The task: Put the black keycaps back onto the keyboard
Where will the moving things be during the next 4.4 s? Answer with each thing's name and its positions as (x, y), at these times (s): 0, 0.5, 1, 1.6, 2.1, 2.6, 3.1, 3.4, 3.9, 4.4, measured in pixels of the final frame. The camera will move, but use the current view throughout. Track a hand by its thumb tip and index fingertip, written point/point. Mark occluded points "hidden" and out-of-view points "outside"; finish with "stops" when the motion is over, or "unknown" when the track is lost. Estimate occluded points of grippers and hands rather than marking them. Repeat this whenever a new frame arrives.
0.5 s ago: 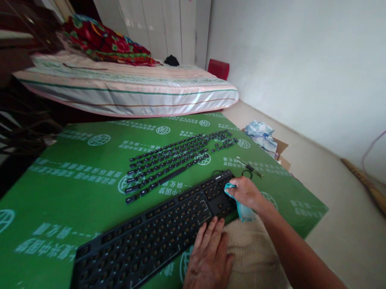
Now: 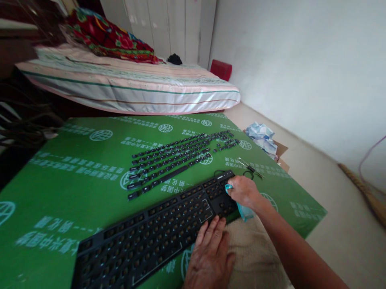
teal cleaning cloth: (242, 206) (243, 202) (239, 199) (239, 201) (239, 198) (228, 187) (245, 202) (246, 204) (255, 213) (253, 216)
right hand: (231, 189)/(230, 191) (231, 184)/(231, 186) (230, 184)/(227, 185) (228, 185)/(227, 186) (228, 182)/(227, 184) (232, 186)/(230, 189) (235, 190)/(233, 191) (236, 191)/(235, 193) (241, 198)/(239, 199) (243, 202)/(241, 203)

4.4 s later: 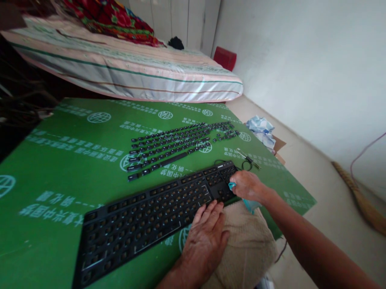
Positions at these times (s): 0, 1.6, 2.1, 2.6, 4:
teal cleaning cloth: (247, 201) (226, 187) (227, 187) (227, 186) (247, 200)
left hand: (228, 230)/(227, 215) (224, 226)/(226, 212) (223, 223)/(225, 207) (224, 225)/(225, 209) (218, 226)/(223, 211)
right hand: (238, 188)/(236, 190) (231, 192)/(227, 192) unknown

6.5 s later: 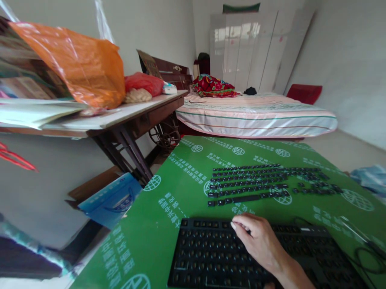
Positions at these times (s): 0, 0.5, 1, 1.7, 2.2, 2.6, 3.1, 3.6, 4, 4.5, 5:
black keycap: (215, 169) (215, 169) (215, 169) (213, 169) (210, 168) (186, 186) (175, 213) (177, 223) (180, 225) stops
right hand: (235, 223)/(233, 232) (236, 224)/(232, 231) (236, 222)/(230, 223) unknown

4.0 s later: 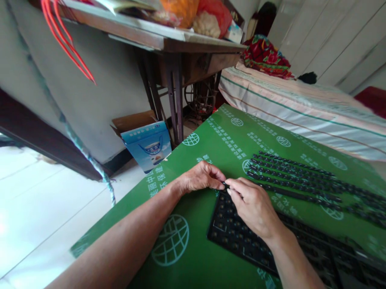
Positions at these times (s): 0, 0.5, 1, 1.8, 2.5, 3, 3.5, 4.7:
right hand: (231, 188)/(224, 186) (229, 186)/(222, 187) (228, 187)/(222, 184) (229, 191)/(226, 191) (229, 193)/(226, 193) stops

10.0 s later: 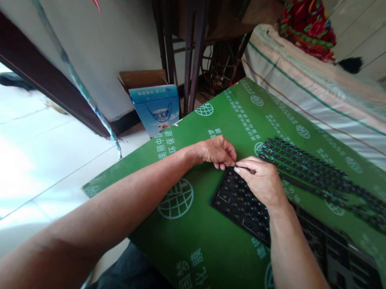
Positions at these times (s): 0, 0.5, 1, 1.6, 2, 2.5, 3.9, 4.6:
left hand: (235, 167)/(236, 165) (234, 166)/(236, 165) (236, 167)/(236, 166) (234, 167)/(235, 166) (236, 167)/(237, 166) (237, 168)/(236, 166) (239, 161)/(231, 160) (239, 158)/(230, 160)
right hand: (237, 168)/(233, 167) (237, 167)/(233, 169) (237, 167)/(234, 170) (237, 168)/(232, 171) (243, 168)/(237, 161) (246, 163)/(242, 158) (251, 159)/(244, 159) (283, 133)/(277, 135)

